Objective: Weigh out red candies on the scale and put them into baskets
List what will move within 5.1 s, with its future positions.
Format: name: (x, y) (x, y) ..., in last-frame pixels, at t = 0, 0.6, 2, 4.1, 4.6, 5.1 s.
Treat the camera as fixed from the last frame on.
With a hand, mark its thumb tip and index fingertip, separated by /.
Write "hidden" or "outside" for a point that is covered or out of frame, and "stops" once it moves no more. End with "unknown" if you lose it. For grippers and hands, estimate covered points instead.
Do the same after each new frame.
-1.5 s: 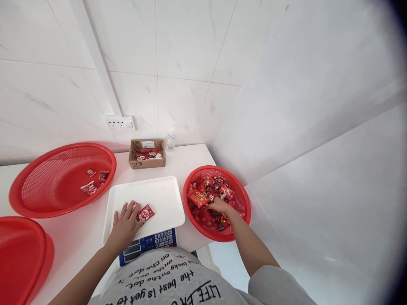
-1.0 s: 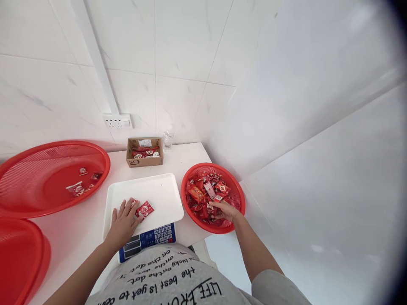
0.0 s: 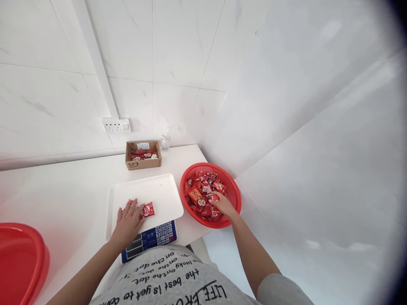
red candy packet with round emblem: (213, 198) (212, 195) (170, 211) (142, 207) stops
left hand: (142, 217)/(144, 205) (145, 216)/(147, 206) (144, 224)/(146, 210) (137, 212)/(130, 199) (152, 215)/(149, 198) (151, 222)/(151, 205)
right hand: (209, 200)/(210, 193) (208, 199)/(207, 188) (168, 208)/(168, 196) unknown

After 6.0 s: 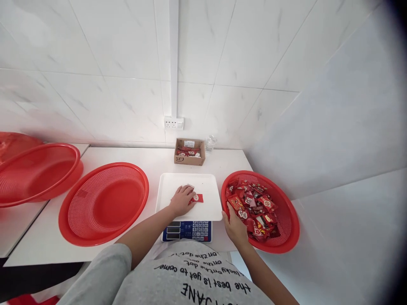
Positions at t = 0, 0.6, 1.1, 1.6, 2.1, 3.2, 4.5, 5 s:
red candy packet with white print: hidden (179, 201) (133, 182) (136, 202) stops
dark red candy with white lettering: (183, 186) (183, 186) (183, 186) (189, 193) (154, 190) (120, 202) stops
red candy packet with round emblem: (197, 197) (197, 197) (197, 197) (195, 199) (157, 189) hidden hidden hidden
left hand: (196, 202)/(197, 196) (179, 206)/(180, 198) (137, 185)/(133, 183) (196, 200)/(196, 192) (160, 190)/(161, 188) unknown

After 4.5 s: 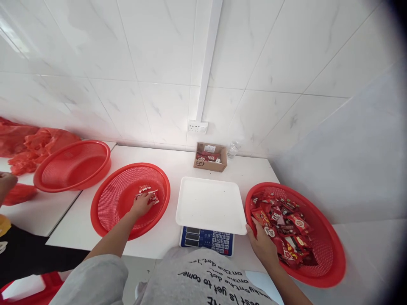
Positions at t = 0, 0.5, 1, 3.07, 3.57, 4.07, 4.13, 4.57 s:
red candy with white dots: hidden hidden hidden hidden (254, 209) (226, 221) (226, 222) (217, 211)
left hand: (154, 200)/(155, 194) (148, 193)/(151, 188) (180, 188)/(177, 185) (209, 208)/(203, 206) (212, 211)/(207, 210) (234, 223)/(229, 228) (233, 222)/(228, 229) (222, 207)/(215, 214)

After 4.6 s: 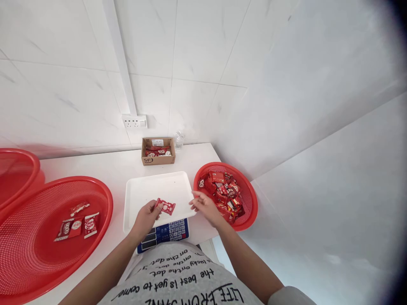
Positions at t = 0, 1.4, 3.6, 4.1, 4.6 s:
red candy with white dots: (166, 207) (157, 207) stops
left hand: (164, 203)/(161, 211) (155, 215)/(158, 210) (161, 206)/(159, 194) stops
right hand: (193, 201)/(190, 193) (211, 195)/(211, 191) (223, 186)/(220, 186) (226, 191)/(233, 185) (228, 194)/(227, 191)

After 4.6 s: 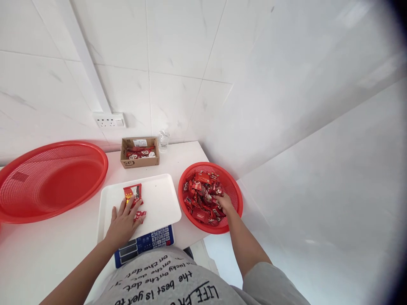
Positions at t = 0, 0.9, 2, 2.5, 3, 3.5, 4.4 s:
red candy with white dots: (140, 215) (140, 215) hidden (139, 216) (109, 196) (63, 172) (63, 172)
red and yellow candy packet: (133, 194) (133, 194) (133, 194) (133, 194) (133, 194) (120, 205) (74, 209)
red candy with white dots: hidden (161, 214) (151, 206) stops
dark red candy packet: hidden (166, 225) (158, 216) stops
left hand: (142, 215)/(140, 201) (155, 219)/(157, 223) (150, 225)/(149, 205) (135, 222)/(134, 211) (98, 203)/(105, 198) (132, 200)/(128, 190) (88, 197)/(86, 194)
right hand: (214, 195)/(214, 192) (158, 221)/(158, 209) (175, 211)/(177, 200) (182, 202)/(185, 195) stops

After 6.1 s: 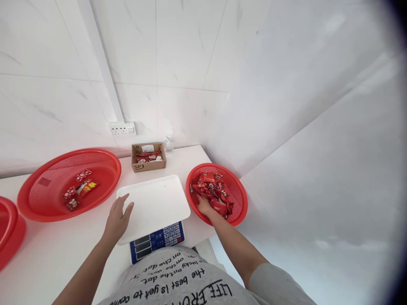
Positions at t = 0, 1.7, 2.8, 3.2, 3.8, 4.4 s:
red candy with white logo: hidden hidden (146, 192) (150, 193) (156, 197) (155, 203)
small dark red candy: hidden hidden (176, 212) (179, 213) (177, 203) (170, 203)
left hand: (130, 202)/(128, 194) (163, 212)/(164, 207) (154, 215)/(154, 204) (158, 207)/(155, 195) (163, 214)/(161, 199) (153, 223)/(150, 206)
right hand: (198, 204)/(197, 193) (197, 191)/(197, 186) (167, 204)/(167, 198) (170, 202)/(170, 197) (175, 196)/(177, 195) (169, 204)/(168, 195)

